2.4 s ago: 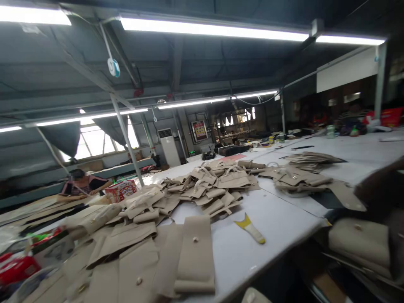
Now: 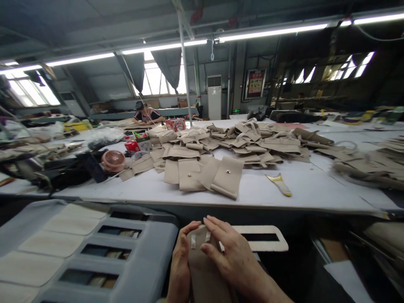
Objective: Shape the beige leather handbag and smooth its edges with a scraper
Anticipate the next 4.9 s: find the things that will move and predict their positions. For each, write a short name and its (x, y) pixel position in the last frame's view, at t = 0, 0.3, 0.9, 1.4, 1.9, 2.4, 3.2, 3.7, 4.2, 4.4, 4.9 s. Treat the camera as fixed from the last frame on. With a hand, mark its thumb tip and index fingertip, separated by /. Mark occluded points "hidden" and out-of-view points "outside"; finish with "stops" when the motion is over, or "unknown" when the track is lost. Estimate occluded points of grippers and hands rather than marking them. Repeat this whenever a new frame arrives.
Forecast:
beige leather handbag with base studs: (205, 269) (202, 271) (208, 276) (202, 275) (203, 273) (198, 275) (200, 292) outside (190, 294) (184, 291) (185, 272)
left hand: (183, 235)/(196, 227) (182, 234)/(199, 231) (191, 235)/(198, 235) (168, 238)/(191, 232) (189, 232)/(192, 229) (190, 234)/(188, 230) (166, 249)/(163, 251) unknown
right hand: (207, 245)/(204, 220) (210, 241)/(202, 245) unknown

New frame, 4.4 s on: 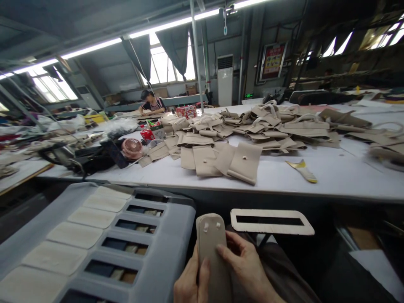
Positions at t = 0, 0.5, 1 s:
beige leather handbag with base studs: (213, 261) (215, 245) (223, 243)
left hand: (207, 260)/(201, 240) (201, 237)/(210, 249) (211, 227)/(214, 246)
right hand: (217, 240)/(216, 231) (214, 229)/(220, 230) (227, 222)/(229, 235)

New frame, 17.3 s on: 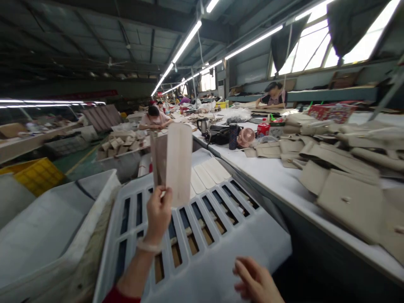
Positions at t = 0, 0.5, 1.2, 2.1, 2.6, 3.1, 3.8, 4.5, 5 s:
brown bag lining with white oval base: (172, 164) outside hidden outside outside outside outside outside outside

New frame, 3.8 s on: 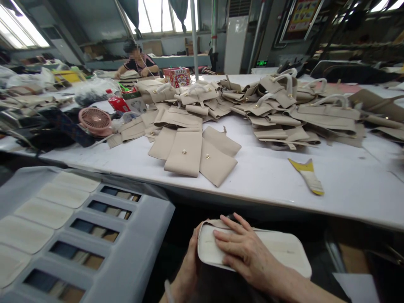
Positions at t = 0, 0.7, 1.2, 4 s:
beige leather handbag shell: (224, 257) (229, 241) (229, 237) (253, 234)
left hand: (195, 234)/(205, 222) (204, 233)/(211, 221) (204, 232)/(209, 220) outside/(292, 262)
right hand: (224, 259)/(214, 250) (226, 256)/(214, 247) (227, 254)/(214, 245) (315, 273)/(293, 241)

